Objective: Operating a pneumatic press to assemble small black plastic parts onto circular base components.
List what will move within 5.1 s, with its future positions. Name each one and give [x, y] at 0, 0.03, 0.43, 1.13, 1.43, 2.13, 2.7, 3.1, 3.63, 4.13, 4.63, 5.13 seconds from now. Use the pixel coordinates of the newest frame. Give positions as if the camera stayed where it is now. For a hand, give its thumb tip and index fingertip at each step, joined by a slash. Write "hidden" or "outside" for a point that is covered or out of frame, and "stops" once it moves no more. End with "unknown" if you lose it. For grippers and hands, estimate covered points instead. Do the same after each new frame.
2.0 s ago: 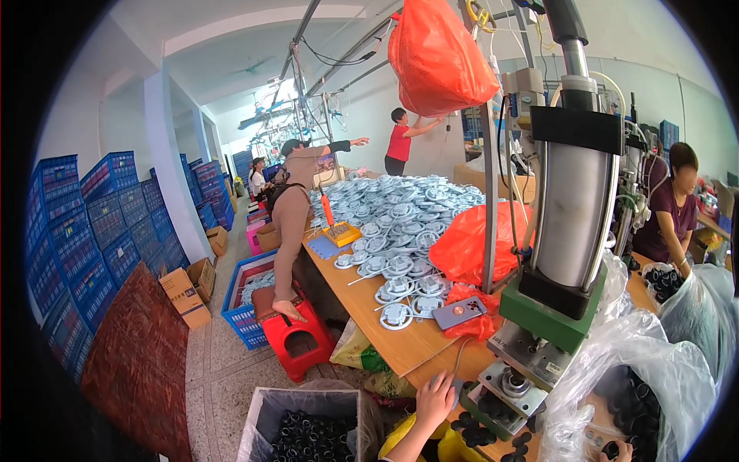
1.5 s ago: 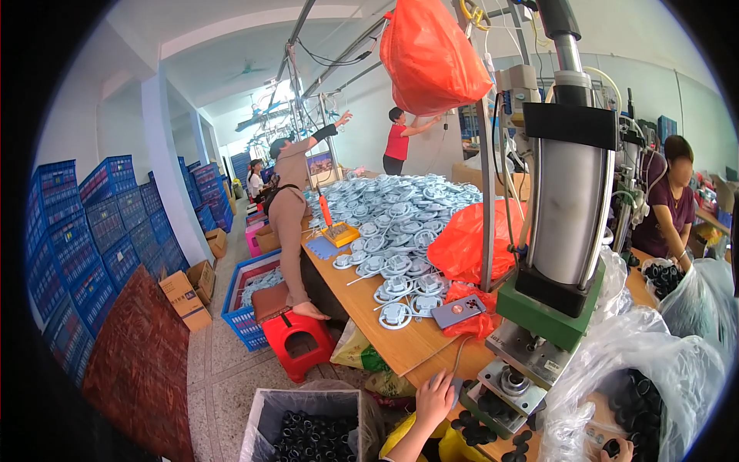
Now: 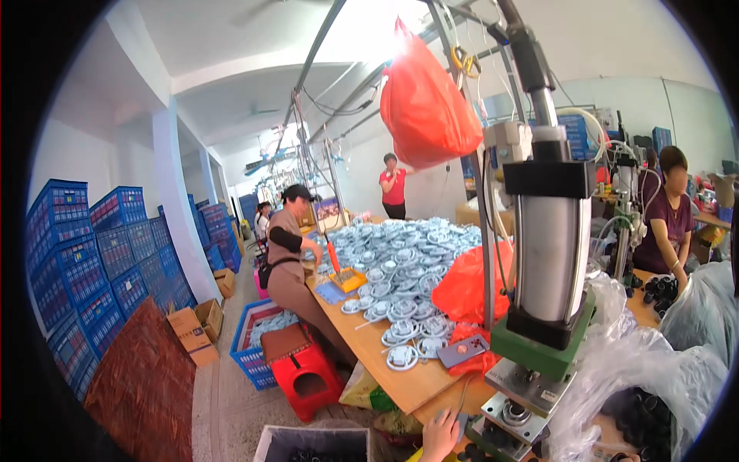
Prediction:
black plastic cap: hidden hidden outside [513, 444] [491, 425] [509, 417] [518, 412] [489, 425] hidden hidden hidden hidden
black plastic cap: hidden hidden hidden hidden hidden [614, 410] [618, 415] [547, 430] [519, 416] hidden hidden hidden
left hand: [460, 424]/[457, 409] [462, 424]/[458, 409] [488, 421]/[479, 402] [454, 434]/[441, 427] outside/[327, 461] [464, 420]/[464, 410] [540, 412]/[526, 391] [500, 421]/[487, 414] [364, 461]/[340, 455] [531, 430]/[533, 417] [599, 456]/[607, 447] [558, 428]/[563, 422]
right hand: outside/[621, 457] outside/[620, 459] outside [514, 456]/[539, 430] [501, 421]/[514, 407] [617, 417]/[619, 409] [612, 425]/[621, 414] [548, 445]/[556, 419] [516, 424]/[524, 407] [527, 459]/[541, 429] unknown

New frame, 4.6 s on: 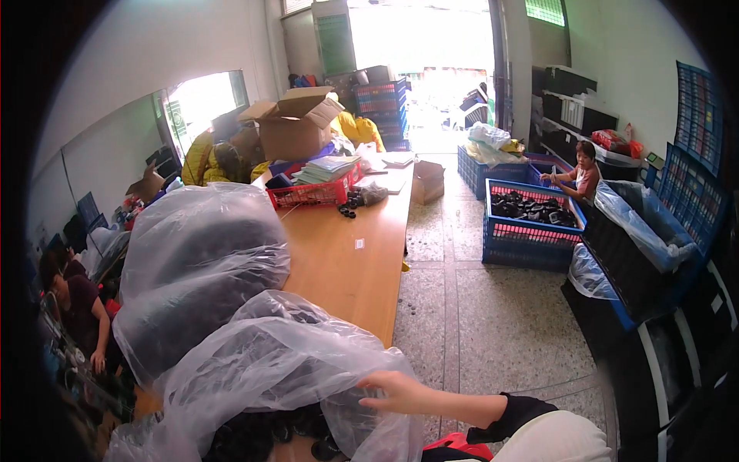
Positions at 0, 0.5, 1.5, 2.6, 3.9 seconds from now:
right hand: [363, 404]/[359, 389] [333, 430]/[322, 411] [325, 414]/[325, 402] outside outside

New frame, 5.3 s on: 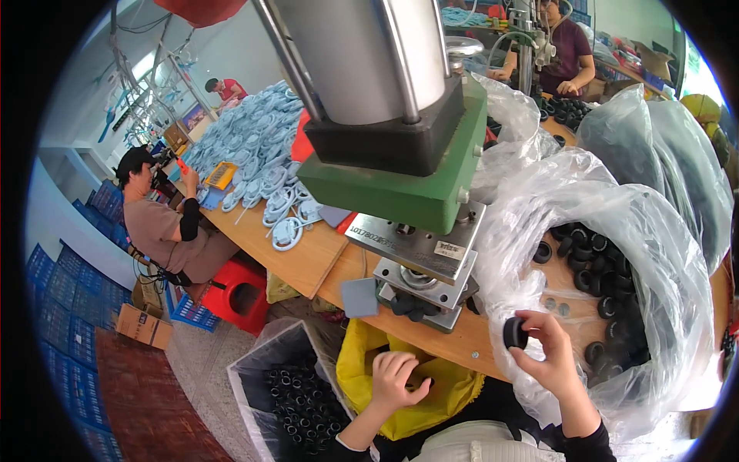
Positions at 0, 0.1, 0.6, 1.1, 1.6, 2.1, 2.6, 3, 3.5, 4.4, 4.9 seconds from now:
black plastic cap: [418, 275] [418, 275] [381, 314] hidden hidden hidden hidden hidden hidden hidden hidden
black plastic cap: [515, 333] [495, 329] [451, 296] [422, 275] [422, 275] [437, 251] hidden hidden hidden hidden hidden
black plastic cap: hidden hidden hidden hidden hidden [578, 261] [444, 272] [411, 277] hidden hidden hidden
black plastic cap: hidden hidden hidden hidden hidden hidden hidden hidden [552, 255] [418, 275] [409, 279]
left hand: [426, 377]/[418, 366] [426, 336]/[405, 318] [398, 305]/[377, 295] [335, 313]/[322, 299] [384, 280]/[373, 266] [465, 238]/[435, 223] [309, 396]/[287, 401] [365, 291]/[358, 278] [392, 296]/[375, 275] [312, 369]/[286, 368] [372, 291]/[368, 277]
right hand: [513, 353]/[526, 330] [494, 350]/[505, 318] [444, 316]/[458, 279] [437, 305]/[450, 273] [553, 263]/[550, 245] [560, 288]/[567, 252] [429, 285]/[437, 269] [513, 286]/[521, 264] [557, 266]/[567, 247] [417, 279]/[424, 259] [576, 260]/[582, 256]

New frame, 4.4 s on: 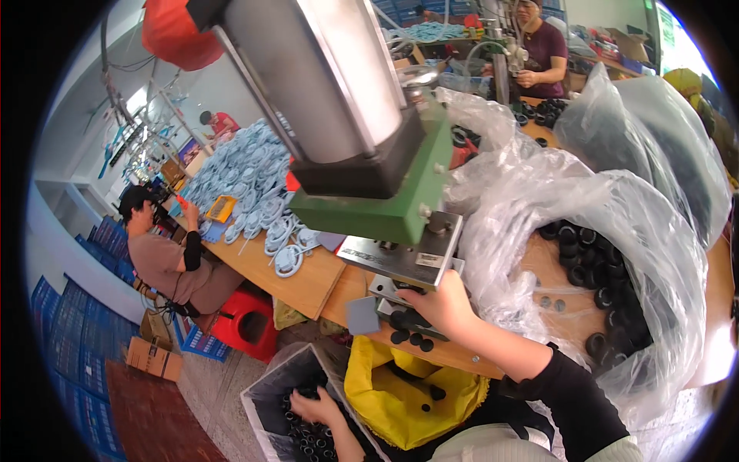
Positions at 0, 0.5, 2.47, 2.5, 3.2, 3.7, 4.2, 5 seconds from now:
black plastic cap: hidden [564, 242] hidden hidden [312, 398] hidden hidden hidden
black plastic cap: hidden hidden [550, 283] [545, 283] [410, 293] [401, 278] [399, 287] [350, 337]
left hand: [318, 390]/[294, 391] [366, 309]/[361, 297] [376, 314]/[360, 292] [385, 313]/[363, 288] [322, 388]/[299, 393] [363, 303]/[356, 294] [364, 307]/[355, 294] [359, 330]/[341, 327]
right hand: [401, 291]/[406, 273] [561, 254]/[566, 249] [555, 289]/[559, 285] [553, 289]/[557, 285] [402, 299]/[407, 278] [400, 303]/[402, 275] [572, 281]/[573, 269] [418, 310]/[423, 279]

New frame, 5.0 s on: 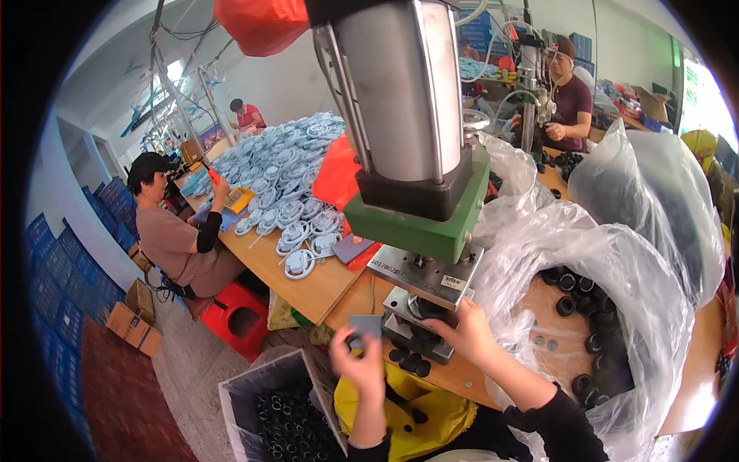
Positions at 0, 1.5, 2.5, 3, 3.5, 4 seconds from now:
black plastic cap: [431, 308] [413, 313] hidden hidden hidden hidden
black plastic cap: hidden [469, 308] [433, 302] [431, 302] [428, 303] hidden
black plastic cap: hidden hidden hidden hidden [556, 303] [473, 326]
left hand: [367, 338]/[350, 332] [427, 308]/[404, 298] [375, 321]/[370, 312] [405, 318]/[384, 297] [439, 299]/[416, 285] [301, 394]/[276, 394]
right hand: [429, 326]/[438, 299] [461, 330]/[473, 299] [553, 298]/[562, 277] [557, 293]/[564, 279] [556, 298]/[551, 286] [466, 349]/[476, 310]

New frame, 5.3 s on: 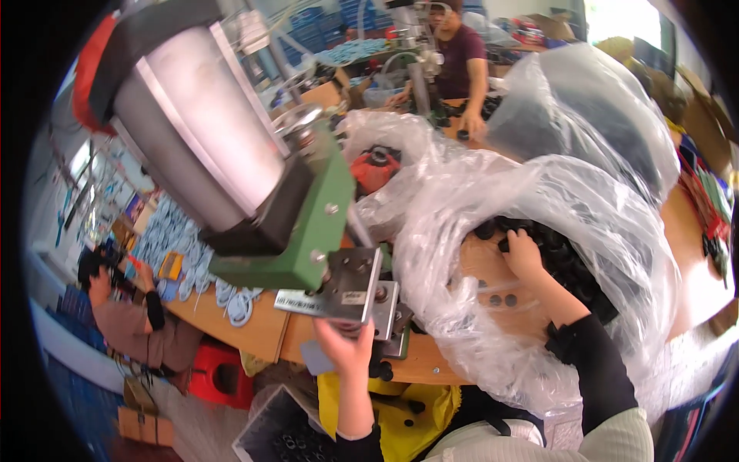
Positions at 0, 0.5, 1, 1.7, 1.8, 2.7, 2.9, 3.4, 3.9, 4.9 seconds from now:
black plastic cap: [346, 328] [323, 362] hidden hidden hidden hidden hidden hidden hidden hidden
black plastic cap: [508, 244] [403, 327] [353, 317] hidden hidden [288, 435] hidden hidden hidden hidden
black plastic cap: hidden hidden hidden hidden hidden hidden [538, 248] [369, 335] hidden hidden
clear plastic bag of black caps: [537, 271] [537, 271] [537, 271] [537, 271] [537, 271] [537, 271] [537, 271] [537, 271] [537, 271] [550, 247]
left hand: [366, 318]/[328, 300] [336, 351]/[309, 350] [314, 353]/[295, 342] [318, 346]/[310, 336] [333, 338]/[312, 325] [296, 430]/[280, 439] [287, 439]/[274, 448] [329, 350]/[321, 339] [322, 348]/[314, 335] [513, 388]/[519, 334]
right hand: [507, 256]/[509, 233] [412, 342]/[405, 319] [363, 332]/[361, 305] [533, 258]/[534, 253] [534, 257]/[535, 250] [561, 261]/[568, 247] [540, 258]/[545, 246] [369, 357]/[369, 317] [355, 336]/[354, 299] [599, 194]/[589, 182]

